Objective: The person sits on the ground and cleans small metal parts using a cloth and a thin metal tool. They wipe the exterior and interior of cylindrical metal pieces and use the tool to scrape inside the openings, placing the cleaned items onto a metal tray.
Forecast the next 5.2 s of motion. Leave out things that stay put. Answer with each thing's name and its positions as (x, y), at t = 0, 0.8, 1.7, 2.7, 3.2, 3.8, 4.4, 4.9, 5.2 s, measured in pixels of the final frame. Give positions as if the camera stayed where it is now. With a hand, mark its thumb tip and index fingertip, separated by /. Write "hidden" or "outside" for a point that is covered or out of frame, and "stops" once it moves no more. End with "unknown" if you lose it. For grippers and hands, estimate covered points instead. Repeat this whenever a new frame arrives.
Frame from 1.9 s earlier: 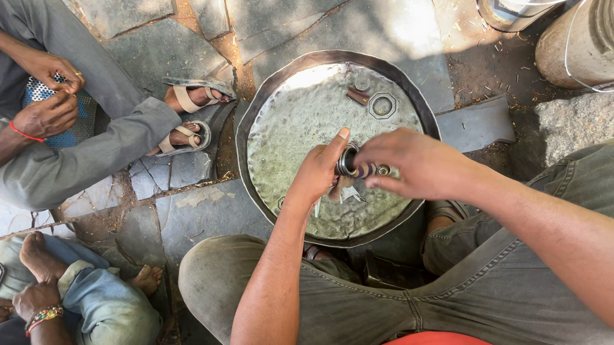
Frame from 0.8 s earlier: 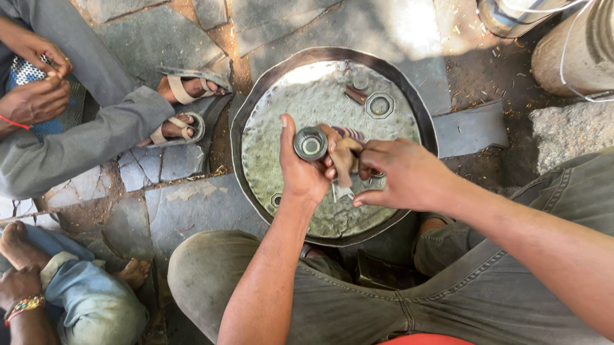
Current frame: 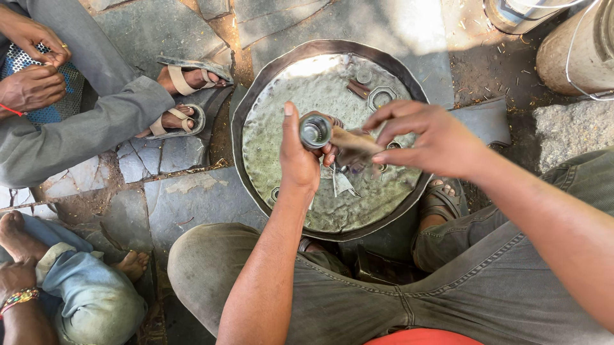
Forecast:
cylindrical metal bearing cup: (315, 130) (358, 147) (362, 160) (371, 150) (363, 154) (371, 152) (368, 147) (367, 135) (342, 120)
purple and tan striped cloth: (353, 149) (383, 157) (373, 174) (381, 183) (363, 177) (377, 179) (377, 177) (377, 172) (363, 153)
left hand: (285, 107)/(329, 123) (343, 119)/(364, 149) (357, 130)/(359, 172) (369, 141)/(371, 137) (353, 130)/(365, 159) (361, 138)/(367, 146) (368, 157)/(375, 128) (370, 158)/(373, 121) (349, 137)/(337, 102)
right hand: (380, 160)/(380, 148) (370, 152)/(368, 137) (372, 151)/(375, 140) (378, 152)/(368, 154) (375, 150)/(372, 140) (384, 149)/(385, 162) (380, 145)/(370, 153) (379, 133)/(366, 140) (377, 127)/(377, 138)

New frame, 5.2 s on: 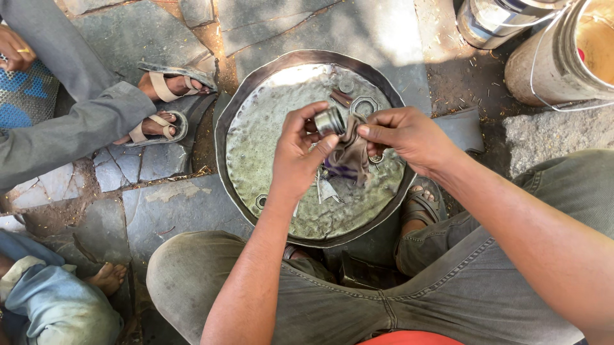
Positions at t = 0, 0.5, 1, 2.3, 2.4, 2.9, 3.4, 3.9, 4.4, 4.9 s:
cylindrical metal bearing cup: (330, 123) (320, 134) (343, 151) (337, 159) (335, 158) (337, 154) (340, 149) (341, 159) (343, 154) (341, 170)
purple and tan striped cloth: (349, 155) (343, 148) (358, 166) (358, 169) (357, 172) (354, 176) (353, 174) (351, 178) (359, 178) (354, 182)
left hand: (337, 140)/(325, 106) (317, 134)/(322, 120) (342, 145)/(345, 139) (340, 135)/(344, 156) (333, 131)/(341, 153) (318, 129)/(339, 153) (321, 133)/(347, 138) (331, 135)/(345, 142) (330, 139)/(341, 127) (330, 133)/(350, 132)
right hand: (362, 131)/(363, 141) (374, 122)/(373, 115) (362, 142)/(357, 134) (351, 156)/(348, 145) (350, 163)/(344, 144) (346, 153)/(348, 135) (353, 146)/(354, 132) (351, 159)/(348, 145) (357, 150)/(354, 137) (351, 162)/(346, 149)

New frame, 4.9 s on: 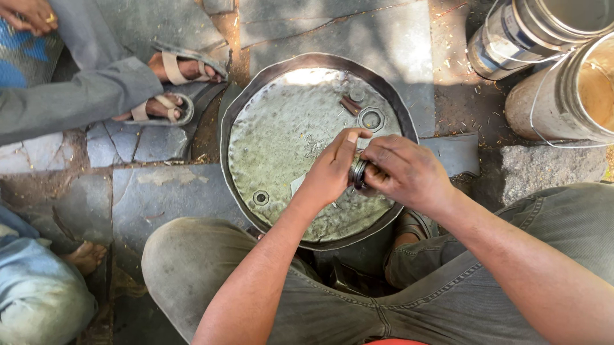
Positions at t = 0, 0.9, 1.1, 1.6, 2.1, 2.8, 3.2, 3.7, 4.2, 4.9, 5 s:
cylindrical metal bearing cup: (358, 173) (358, 170) (362, 168) (360, 169) (334, 138) (363, 148) (379, 161) (383, 176) (339, 193) (212, 167) (214, 165)
purple and tan striped cloth: (370, 186) (373, 181) (367, 186) (368, 191) (365, 182) (376, 192) (384, 199) (329, 211) (346, 234) (248, 175) (250, 172)
left hand: (352, 136)/(369, 138) (355, 141)/(373, 140) (358, 139)/(373, 131) (353, 143)/(366, 130) (314, 119)/(343, 126) (329, 132)/(359, 132) (372, 205)/(369, 174) (323, 199)/(322, 193) (312, 187)/(345, 181) (178, 175)/(205, 150) (178, 171)/(214, 148)
right hand: (369, 167)/(368, 153) (373, 165)/(373, 151) (375, 163)/(374, 150) (373, 163)/(373, 151) (372, 145)/(361, 150) (368, 165)/(360, 133) (373, 184)/(368, 144) (379, 195)/(373, 159) (340, 225)/(325, 184) (371, 154)/(375, 148) (370, 155)/(374, 151)

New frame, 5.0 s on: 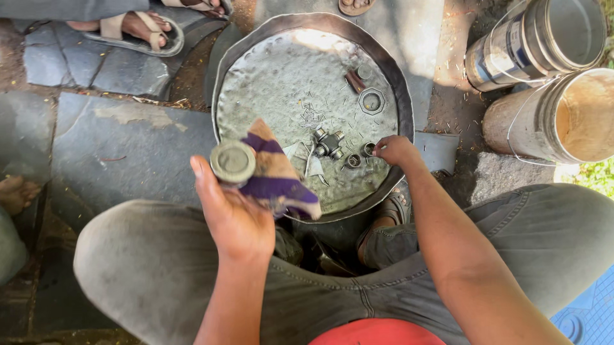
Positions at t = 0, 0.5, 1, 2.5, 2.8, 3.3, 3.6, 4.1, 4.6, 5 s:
cylindrical metal bearing cup: (233, 161) (234, 171) (213, 175) (334, 201) (363, 215) (378, 225) (379, 221) (381, 227) (391, 240) (369, 209)
purple and tan striped cloth: (276, 175) (280, 171) (270, 178) (357, 202) (387, 215) (393, 237) (382, 241) (384, 247) (394, 260) (384, 240)
thin metal scraping tool: (309, 161) (309, 161) (309, 161) (378, 205) (380, 215) (390, 210) (388, 221) (392, 203) (420, 192) (461, 170)
white crumpled scrap: (305, 159) (305, 159) (305, 159) (414, 223) (418, 246) (454, 289) (485, 241) (562, 308) outside outside
left hand: (189, 165)/(233, 138) (190, 175)/(240, 163) (170, 187)/(215, 167) (320, 182)/(345, 172) (361, 194)/(366, 200) (384, 214)/(382, 211) (390, 211)/(385, 212) (403, 225)/(390, 222) (414, 242)/(397, 241) (356, 183)/(386, 197)
right hand: (373, 153)/(377, 148) (383, 143)/(382, 141) (361, 143)/(364, 143) (397, 224)/(389, 214) (388, 234)/(382, 226) (395, 224)/(390, 206) (405, 210)/(402, 191) (438, 179)/(431, 170) (448, 158)/(434, 163) (506, 149)/(486, 155)

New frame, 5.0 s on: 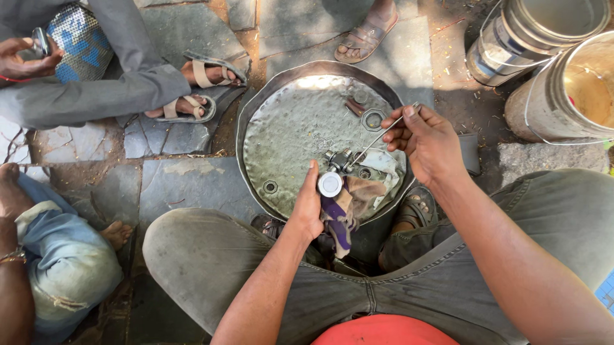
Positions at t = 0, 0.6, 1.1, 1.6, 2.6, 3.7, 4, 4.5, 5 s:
cylindrical metal bearing cup: (330, 184) (340, 198) (337, 199) (339, 201) (326, 184) (332, 183) (333, 185) (336, 188) (340, 192)
purple and tan striped cloth: (347, 209) (352, 216) (351, 218) (352, 221) (343, 207) (346, 215) (344, 217) (344, 219) (344, 226)
thin metal scraping tool: (383, 134) (362, 154) (363, 156) (367, 163) (418, 149) (378, 191) (379, 190) (379, 188) (377, 185)
left hand: (312, 162)/(345, 174) (338, 173)/(348, 192) (333, 169)/(348, 195) (337, 171)/(351, 197) (307, 164)/(341, 174) (316, 169)/(338, 173) (317, 169)/(340, 173) (320, 170)/(341, 176) (327, 171)/(346, 181)
right hand: (409, 110)/(398, 118) (362, 158)/(360, 156) (368, 144)/(356, 137) (374, 138)/(368, 136) (389, 162)/(384, 156) (354, 186)/(358, 182) (354, 187)/(358, 182) (353, 189)/(353, 183) (354, 190)/(352, 186)

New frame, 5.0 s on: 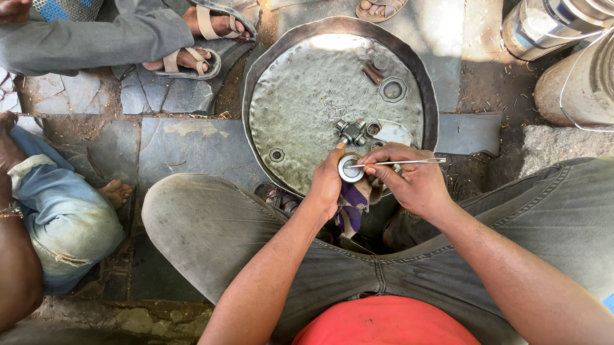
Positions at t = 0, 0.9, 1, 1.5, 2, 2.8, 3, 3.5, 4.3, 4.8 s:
cylindrical metal bearing cup: (351, 168) (354, 173) (355, 174) (358, 177) (355, 176) (355, 174) (355, 171) (356, 170) (343, 154) (349, 162)
purple and tan striped cloth: (353, 203) (352, 206) (351, 206) (350, 208) (349, 209) (348, 206) (347, 204) (347, 203) (357, 187) (358, 193)
thin metal scraping tool: (395, 163) (392, 159) (392, 160) (392, 164) (395, 171) (392, 168) (389, 168) (389, 164) (397, 163) (402, 151)
left hand: (339, 144)/(358, 156) (345, 147)/(361, 163) (346, 148)/(362, 163) (352, 151)/(365, 168) (350, 150)/(363, 167) (348, 147)/(363, 166) (344, 145)/(360, 164) (344, 144)/(358, 164) (322, 133)/(351, 146) (335, 134)/(359, 149)
right hand: (369, 167)/(367, 162) (367, 171)/(365, 166) (367, 172)/(364, 168) (370, 179)/(368, 174) (370, 181)/(366, 175) (370, 180)/(369, 174) (371, 179)/(369, 173) (370, 177)/(369, 171) (373, 177)/(368, 171) (384, 169)/(384, 164)

